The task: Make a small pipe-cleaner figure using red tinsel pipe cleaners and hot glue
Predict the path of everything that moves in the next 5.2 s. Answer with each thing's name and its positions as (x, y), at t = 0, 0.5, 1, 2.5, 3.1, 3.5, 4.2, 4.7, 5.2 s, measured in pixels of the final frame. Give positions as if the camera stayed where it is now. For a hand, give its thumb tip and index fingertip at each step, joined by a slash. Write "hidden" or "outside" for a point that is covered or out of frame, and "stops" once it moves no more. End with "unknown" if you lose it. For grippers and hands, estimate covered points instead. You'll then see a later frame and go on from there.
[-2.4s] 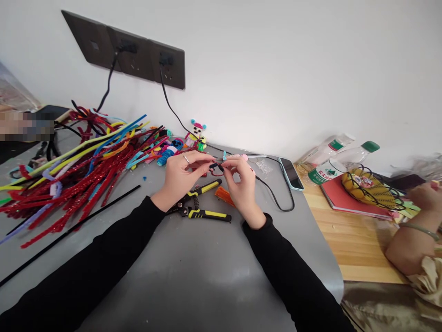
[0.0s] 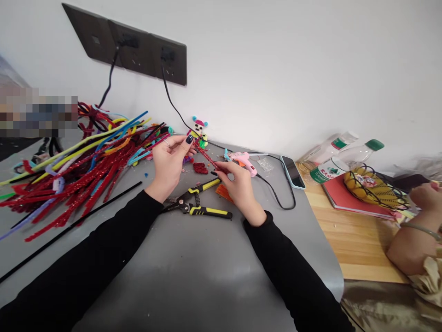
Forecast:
left hand: (196, 137)/(191, 140) (195, 138)/(191, 141) (188, 134)/(185, 138) (188, 132)/(184, 138) (207, 145)/(202, 148) (215, 155)/(209, 156) (217, 158)/(210, 160) stops

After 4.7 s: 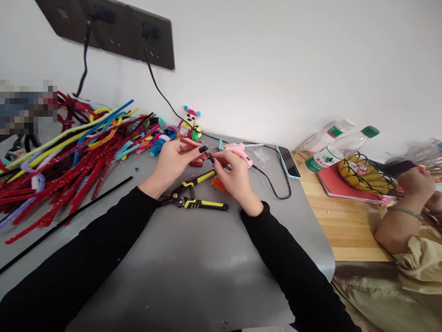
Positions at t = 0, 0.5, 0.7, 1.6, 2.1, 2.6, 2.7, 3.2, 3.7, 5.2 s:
red tinsel pipe cleaner: (199, 147) (200, 148) (202, 151) (224, 163) (216, 156) (206, 149) (207, 150) (213, 154) (216, 163) (218, 162)
left hand: (209, 148)/(203, 151) (211, 150)/(206, 151) (211, 156)/(211, 152) (209, 164)/(229, 153) (205, 154)/(211, 154) (207, 155)/(206, 155) (209, 156)/(207, 156) (216, 163)/(211, 163) (219, 164)/(216, 167) (213, 170)/(213, 174)
right hand: (216, 160)/(210, 161) (216, 159)/(213, 164) (218, 158)/(216, 164) (225, 154)/(227, 161) (216, 157)/(214, 151) (211, 160)/(212, 151) (209, 162)/(213, 147) (212, 160)/(213, 147) (218, 155)/(221, 157) (220, 154)/(226, 159)

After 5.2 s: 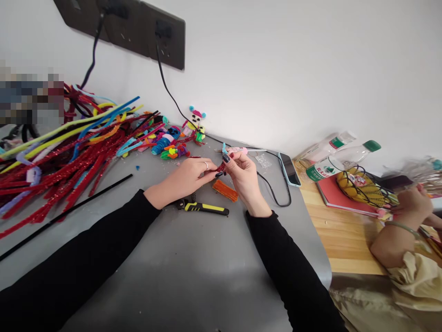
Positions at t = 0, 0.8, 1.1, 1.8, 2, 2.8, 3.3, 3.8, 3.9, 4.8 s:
red tinsel pipe cleaner: (222, 166) (221, 167) (211, 165) (205, 153) (203, 153) (220, 167) (220, 165) (218, 160) (219, 160) (214, 165)
left hand: (216, 173)/(215, 177) (214, 171)/(217, 167) (214, 167)/(214, 169) (199, 151)/(202, 152) (198, 151)/(200, 152) (213, 163)/(217, 157) (214, 163)/(215, 166) (205, 153)/(205, 153) (205, 156)/(206, 156) (207, 156)/(206, 157)
right hand: (226, 158)/(230, 163) (222, 158)/(229, 162) (216, 160)/(224, 162) (216, 165)/(212, 169) (213, 167)/(208, 171) (227, 154)/(230, 161) (227, 152)/(233, 162) (232, 149)/(233, 159) (240, 150)/(243, 151) (242, 161)/(249, 157)

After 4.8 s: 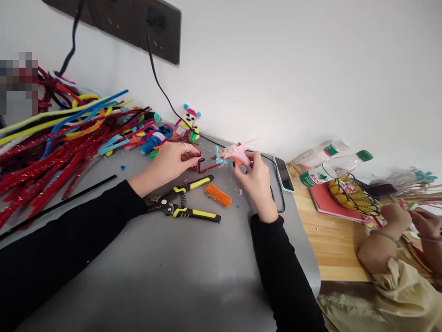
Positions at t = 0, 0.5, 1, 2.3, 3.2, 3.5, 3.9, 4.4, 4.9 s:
pink hot glue gun: (236, 152) (226, 155) (224, 156) (225, 158) (228, 157) (229, 156) (231, 156) (236, 156) (238, 155)
right hand: (236, 164)/(244, 161) (230, 168)/(238, 164) (229, 169)/(235, 164) (233, 167)/(238, 164) (235, 165)/(243, 165) (236, 167)/(244, 165) (238, 165)/(244, 164) (241, 165)/(249, 164) (243, 164)/(251, 164)

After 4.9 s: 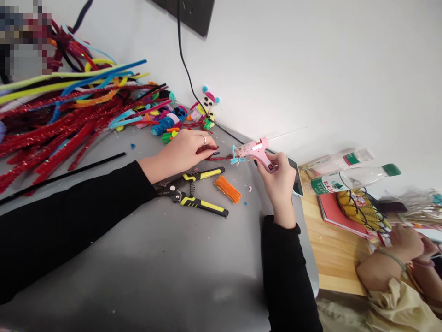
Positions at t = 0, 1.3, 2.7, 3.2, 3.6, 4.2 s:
red tinsel pipe cleaner: (218, 159) (221, 158) (226, 149) (230, 159) (231, 161) (230, 167)
left hand: (213, 149)/(216, 152) (212, 148)/(215, 153) (211, 141)/(211, 139) (217, 147)/(214, 142) (222, 148)/(218, 146) (223, 152)/(220, 152)
right hand: (258, 161)/(265, 162) (263, 162)/(269, 162) (229, 161)/(229, 151) (228, 170)/(230, 153) (221, 183)/(229, 158) (221, 183)/(224, 163)

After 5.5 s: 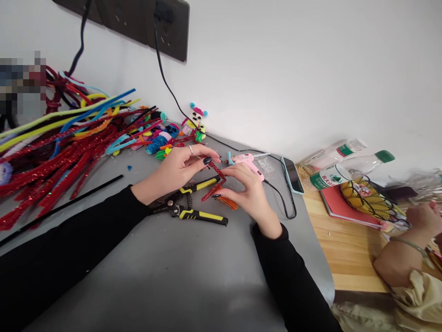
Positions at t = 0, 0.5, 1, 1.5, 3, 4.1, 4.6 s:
left hand: (213, 161)/(217, 160) (215, 160)/(216, 158) (217, 157)/(215, 153) (210, 162)/(214, 163) (207, 161)/(211, 165) (210, 167)/(214, 168) (217, 177)/(216, 172)
right hand: (213, 192)/(216, 176) (214, 191)/(217, 177) (213, 193)/(217, 173) (214, 196)/(218, 179) (214, 193)/(217, 180) (217, 185)/(220, 183) (222, 179)/(224, 182)

